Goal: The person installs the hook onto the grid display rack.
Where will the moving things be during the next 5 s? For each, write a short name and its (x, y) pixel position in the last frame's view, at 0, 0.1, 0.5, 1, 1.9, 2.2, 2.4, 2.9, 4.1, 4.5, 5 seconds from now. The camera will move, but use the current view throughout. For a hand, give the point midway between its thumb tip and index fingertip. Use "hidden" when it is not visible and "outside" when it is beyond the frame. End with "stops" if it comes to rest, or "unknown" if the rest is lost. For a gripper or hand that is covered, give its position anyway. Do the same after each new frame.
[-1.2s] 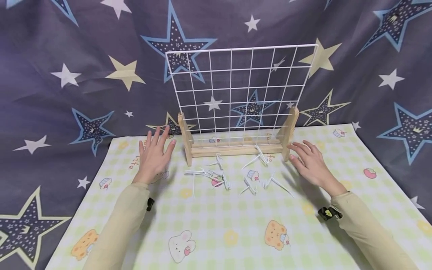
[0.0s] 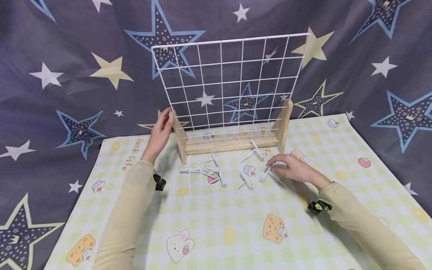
white metal hook: (269, 173) (269, 172) (269, 174) (267, 172) (260, 155) (256, 146) (254, 141) (251, 130) (239, 104) (236, 95) (235, 91)
right hand: (264, 167) (264, 167) (264, 169) (262, 167) (256, 152) (254, 144) (254, 139) (249, 129) (238, 104) (235, 95) (233, 92)

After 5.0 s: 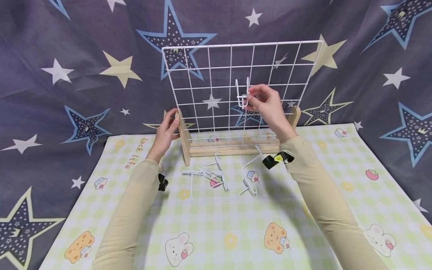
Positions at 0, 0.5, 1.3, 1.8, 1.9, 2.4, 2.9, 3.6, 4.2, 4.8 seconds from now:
white metal hook: (259, 155) (259, 155) (259, 155) (259, 155) (259, 155) (259, 155) (259, 155) (250, 158) (253, 154) (255, 153)
right hand: (241, 96) (239, 103) (243, 116) (247, 126) (247, 128) (244, 142) (241, 153) (237, 163) stops

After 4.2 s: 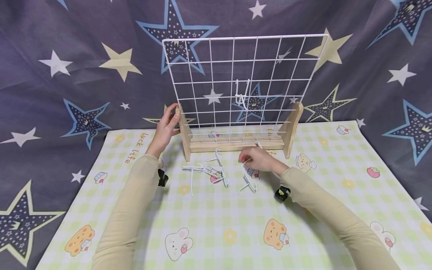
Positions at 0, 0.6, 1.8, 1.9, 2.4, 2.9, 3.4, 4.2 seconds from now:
white metal hook: (255, 151) (257, 151) (257, 161) (257, 161) (256, 161) (256, 161) (258, 158) (270, 137)
right hand: (237, 163) (237, 161) (248, 149) (248, 149) (252, 148) (254, 149) (258, 143) (268, 128)

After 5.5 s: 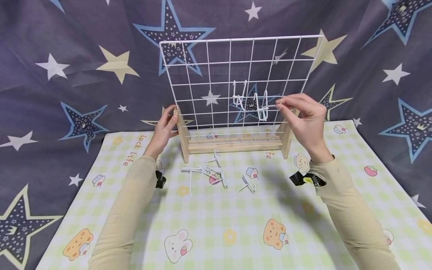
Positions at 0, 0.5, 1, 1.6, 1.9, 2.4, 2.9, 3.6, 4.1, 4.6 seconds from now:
white metal hook: (247, 184) (247, 184) (247, 184) (247, 184) (247, 184) (247, 184) (247, 184) (247, 183) (250, 182) (257, 179)
right hand: (272, 105) (266, 103) (257, 114) (253, 125) (253, 125) (254, 134) (239, 153) (233, 178) (240, 178) (247, 174)

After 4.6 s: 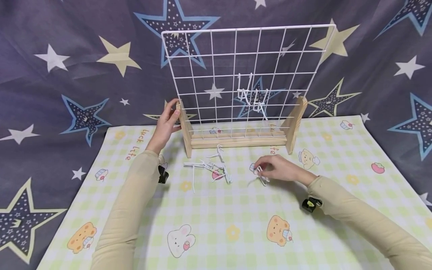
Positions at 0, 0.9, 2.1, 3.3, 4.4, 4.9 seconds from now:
white metal hook: (261, 175) (271, 171) (269, 168) (269, 168) (268, 167) (271, 163)
right hand: (250, 170) (265, 164) (268, 162) (268, 166) (266, 165) (269, 160)

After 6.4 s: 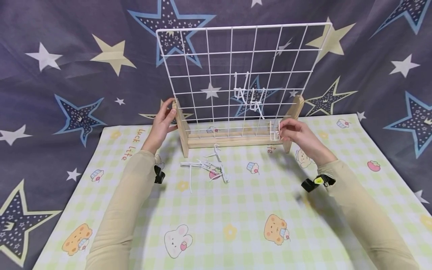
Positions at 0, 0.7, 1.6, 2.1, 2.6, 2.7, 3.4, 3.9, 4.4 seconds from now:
white metal hook: (275, 132) (270, 126) (268, 123) stops
right hand: (273, 130) (268, 124) (265, 122) (266, 125) (266, 132) (265, 133) (253, 146) (242, 152) (230, 161)

